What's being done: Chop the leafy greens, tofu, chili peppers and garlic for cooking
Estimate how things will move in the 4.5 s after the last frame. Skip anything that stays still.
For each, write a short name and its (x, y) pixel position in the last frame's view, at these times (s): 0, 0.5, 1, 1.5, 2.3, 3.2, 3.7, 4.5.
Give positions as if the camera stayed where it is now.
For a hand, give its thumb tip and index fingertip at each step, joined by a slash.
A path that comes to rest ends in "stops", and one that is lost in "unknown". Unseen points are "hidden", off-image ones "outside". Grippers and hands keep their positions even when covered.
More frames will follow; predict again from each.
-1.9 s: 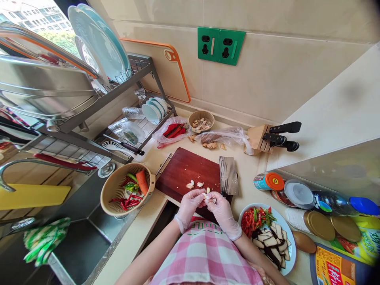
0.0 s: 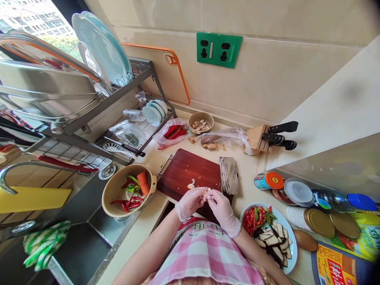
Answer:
garlic clove: (207, 193) (202, 214) (190, 226) outside hidden hidden hidden hidden
left hand: (207, 190)/(208, 191) (203, 210)/(202, 212) (187, 228)/(190, 222) outside unknown
right hand: (211, 198)/(206, 196) (206, 216)/(201, 215) (192, 228)/(192, 228) outside unknown

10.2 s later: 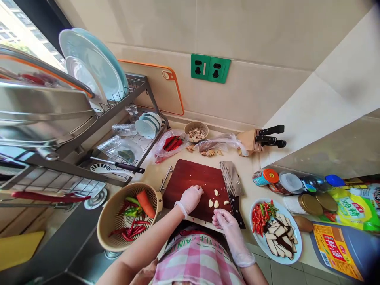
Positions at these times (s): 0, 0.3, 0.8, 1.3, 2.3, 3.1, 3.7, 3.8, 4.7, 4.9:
garlic clove: (199, 189) (204, 215) outside hidden hidden hidden hidden hidden hidden hidden
left hand: (200, 196)/(204, 195) (204, 209)/(206, 207) outside unknown
right hand: (217, 212)/(215, 214) (214, 224)/(211, 217) outside unknown

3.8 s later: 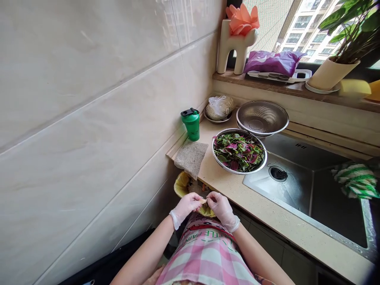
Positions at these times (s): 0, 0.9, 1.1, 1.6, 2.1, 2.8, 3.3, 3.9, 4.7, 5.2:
garlic clove: (204, 201) (203, 199) (203, 200) (201, 200) (201, 198) (201, 197) (202, 197) (201, 196) outside outside
left hand: (206, 202)/(202, 202) (206, 199)/(204, 204) (203, 197)/(202, 202) (200, 203)/(199, 207) (202, 203)/(202, 201) (202, 201)/(203, 199) (200, 199)/(205, 198) (200, 197)/(202, 196) unknown
right hand: (209, 200)/(206, 200) (205, 202)/(205, 206) (206, 200)/(205, 203) (203, 202)/(201, 204) (204, 200)/(203, 204) (202, 197)/(203, 202) stops

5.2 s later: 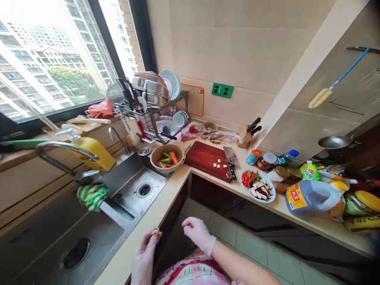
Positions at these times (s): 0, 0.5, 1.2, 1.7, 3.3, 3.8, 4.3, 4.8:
garlic clove: (156, 232) (213, 158) hidden hidden hidden hidden hidden hidden
left hand: (157, 235)/(156, 232) (214, 161)/(215, 162) (225, 164)/(226, 166) (219, 160)/(219, 161) (223, 160)/(220, 162) (222, 160)/(221, 162) (217, 159)/(215, 159) (219, 160)/(218, 161)
right hand: (186, 230)/(181, 228) (232, 167)/(232, 166) (235, 167)/(238, 167) (231, 167)/(231, 167) (228, 165)/(228, 167) (228, 165)/(228, 166) (227, 165)/(228, 167) (230, 164)/(231, 166)

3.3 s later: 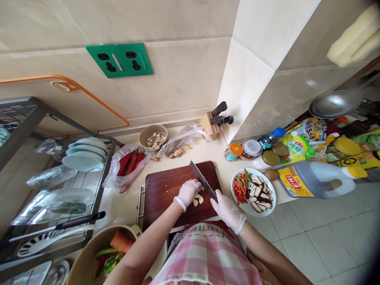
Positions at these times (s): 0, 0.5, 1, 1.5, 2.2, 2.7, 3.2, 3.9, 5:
left hand: (201, 187)/(199, 190) (200, 189)/(200, 189) (193, 192)/(191, 190) (197, 191)/(195, 189) (201, 187)/(198, 187) stops

